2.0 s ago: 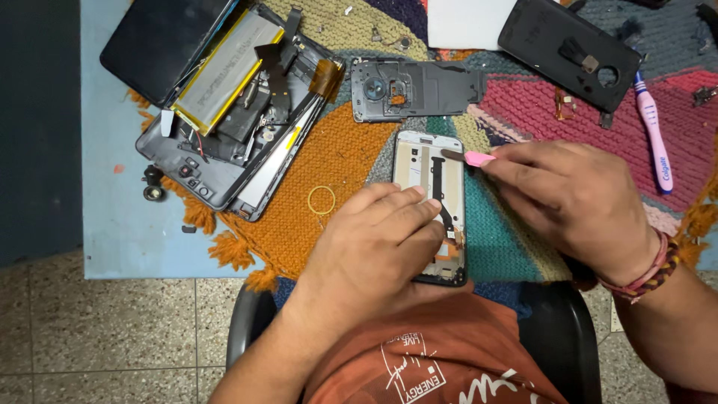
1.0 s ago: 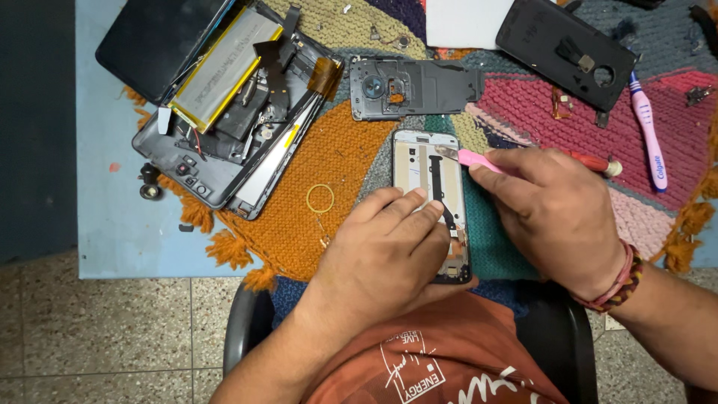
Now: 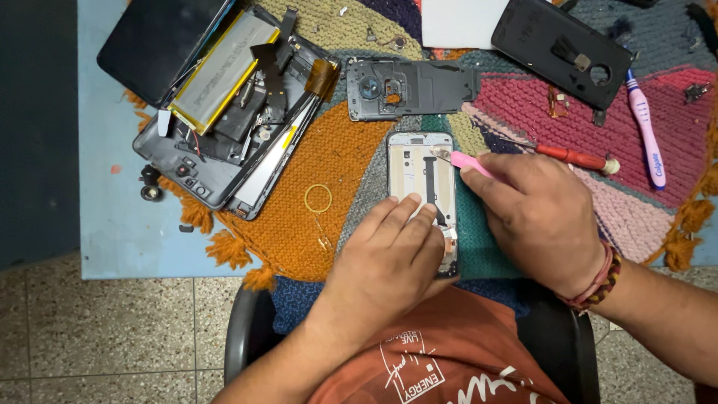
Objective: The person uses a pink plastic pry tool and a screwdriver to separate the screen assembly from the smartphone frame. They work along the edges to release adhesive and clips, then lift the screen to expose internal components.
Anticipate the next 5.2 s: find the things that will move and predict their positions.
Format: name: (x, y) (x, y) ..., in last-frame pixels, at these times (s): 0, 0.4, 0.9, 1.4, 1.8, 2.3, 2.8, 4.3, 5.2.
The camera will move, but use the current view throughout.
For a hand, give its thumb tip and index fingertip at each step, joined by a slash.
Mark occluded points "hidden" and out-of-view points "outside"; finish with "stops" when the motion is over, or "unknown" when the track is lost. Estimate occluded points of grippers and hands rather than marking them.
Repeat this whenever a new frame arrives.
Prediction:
pink utility knife (pry tool): (470, 164) (466, 158) (468, 157) (461, 154) (437, 147) (444, 151) (439, 156) (415, 142) (402, 149)
left hand: (449, 277)/(439, 231) (449, 249)/(438, 218) (437, 155)/(450, 125) (439, 257)/(425, 200) (417, 295)/(412, 209) (420, 289)/(408, 209) (420, 288)/(407, 214) (433, 298)/(406, 216) (434, 297)/(406, 215)
right hand: (487, 194)/(466, 171) (481, 185)/(472, 169) (481, 183)/(473, 168) (478, 177)/(471, 161) (464, 177)/(444, 151) (453, 174)/(425, 150) (444, 175)/(415, 153) (442, 166)/(416, 146) (435, 169)/(411, 150)

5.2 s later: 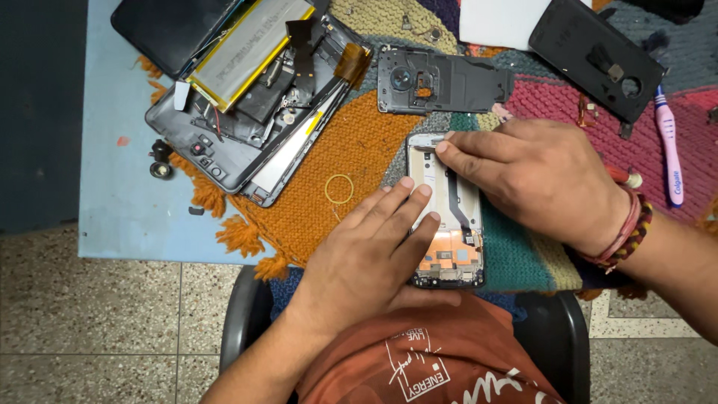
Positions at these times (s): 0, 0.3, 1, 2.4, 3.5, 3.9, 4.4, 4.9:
pink utility knife (pry tool): (433, 148) (433, 150) (455, 152) (562, 191) (445, 150) stops
left hand: (454, 298)/(433, 215) (454, 299)/(431, 215) (456, 299)/(431, 215) (422, 147)/(414, 148) (398, 141)/(426, 87) (395, 137)/(421, 89) (391, 138)/(425, 90) (405, 139)/(418, 122)
right hand: (465, 171)/(442, 150) (474, 179)/(435, 153) (463, 186)/(434, 156) (461, 197)/(437, 154) (461, 185)/(439, 156) (464, 180)/(439, 156) stops

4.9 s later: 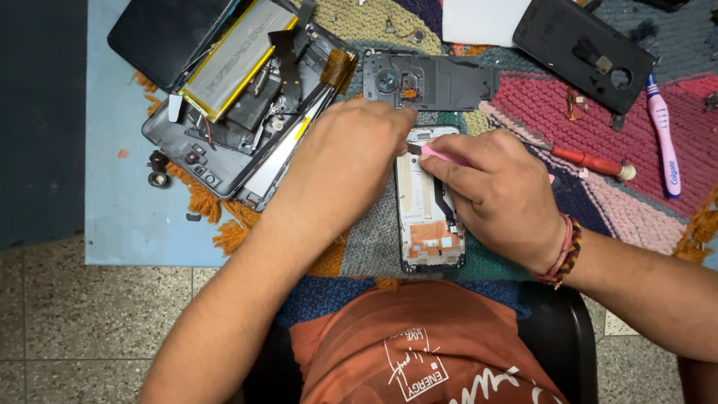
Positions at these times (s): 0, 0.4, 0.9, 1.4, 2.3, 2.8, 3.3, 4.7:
pink utility knife (pry tool): (435, 153) (437, 151) (471, 148) (475, 152) (460, 146) (524, 105) (507, 95) (456, 135)
red-handled screwdriver: (580, 157) (580, 157) (580, 157) (580, 157) (512, 155) (569, 134) (574, 99) (574, 99)
smartphone screen and frame assembly with black flex cable: (430, 200) (434, 200) (434, 198) (428, 198) (442, 199) (424, 200) (420, 201) (408, 209)
left hand: (390, 143)/(403, 127) (401, 129)/(402, 128) (396, 164)/(407, 122) (409, 276)/(407, 216) (444, 290)/(427, 230) (435, 288)/(400, 217) (430, 291)/(426, 213) (408, 287)/(411, 216)
right hand: (451, 178)/(426, 160) (451, 175)/(430, 157) (456, 177)/(449, 149) (581, 151)/(595, 116) (494, 168)/(497, 134) (555, 146)/(562, 119) (508, 142)/(511, 114) (488, 161)/(458, 132)

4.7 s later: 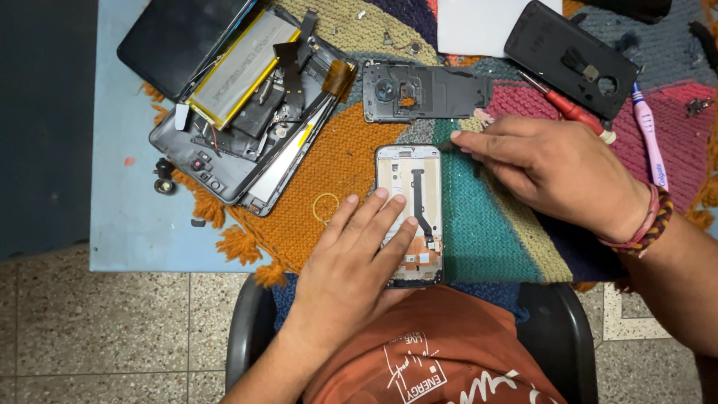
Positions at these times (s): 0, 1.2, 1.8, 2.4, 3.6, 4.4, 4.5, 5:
pink utility knife (pry tool): (454, 143) (470, 156) (465, 158) (461, 156) (459, 150) (434, 150) (431, 151) (469, 142)
right hand: (487, 167)/(457, 140) (475, 169)/(445, 153) (474, 176)/(442, 155) (479, 175)/(437, 155) (481, 179)/(437, 157) (465, 165)/(439, 148) (459, 167)/(435, 153) (472, 130)/(455, 98)

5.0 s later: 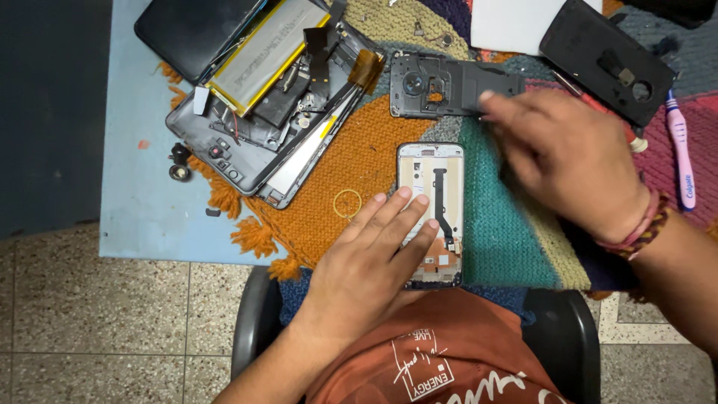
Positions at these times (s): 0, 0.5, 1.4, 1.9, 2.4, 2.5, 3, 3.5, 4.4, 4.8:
pink utility knife (pry tool): (501, 147) (549, 139) stops
red-handled screwdriver: (595, 108) (595, 108) (614, 106) (446, 174) (443, 173) (443, 173) (433, 176) (427, 171) stops
right hand: (502, 135)/(488, 101) (571, 111)/(579, 85) (611, 121)/(617, 100) (463, 201)/(450, 174) (462, 202)/(450, 175) (466, 207)/(451, 177) (452, 218)/(439, 184) (445, 204)/(433, 166) stops

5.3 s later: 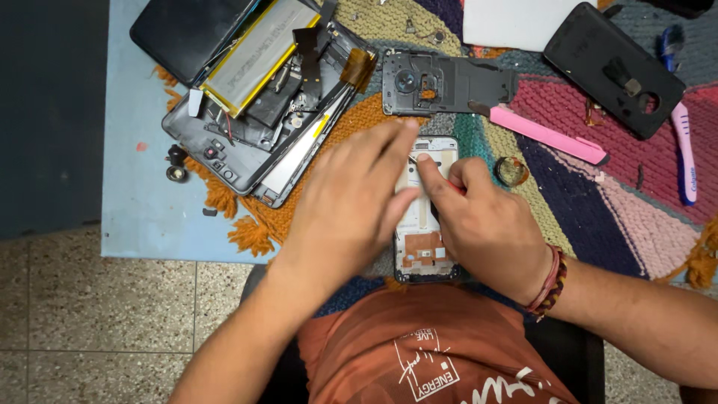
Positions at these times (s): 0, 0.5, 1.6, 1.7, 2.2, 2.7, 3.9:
red-handled screwdriver: (416, 163) (420, 162) (422, 158) (422, 158) (426, 152) (430, 160) hidden
left hand: (412, 197)/(407, 128) (413, 187)/(397, 113) (401, 157)/(413, 125) (400, 160)/(412, 128) (402, 160)/(410, 129) (400, 158)/(413, 126) (415, 229)/(415, 197)
right hand: (443, 200)/(422, 160) (446, 193)/(427, 157) (447, 191)/(430, 155) (447, 191)/(430, 155) (448, 188)/(431, 147) (455, 197)/(437, 160) (578, 161)/(585, 134)

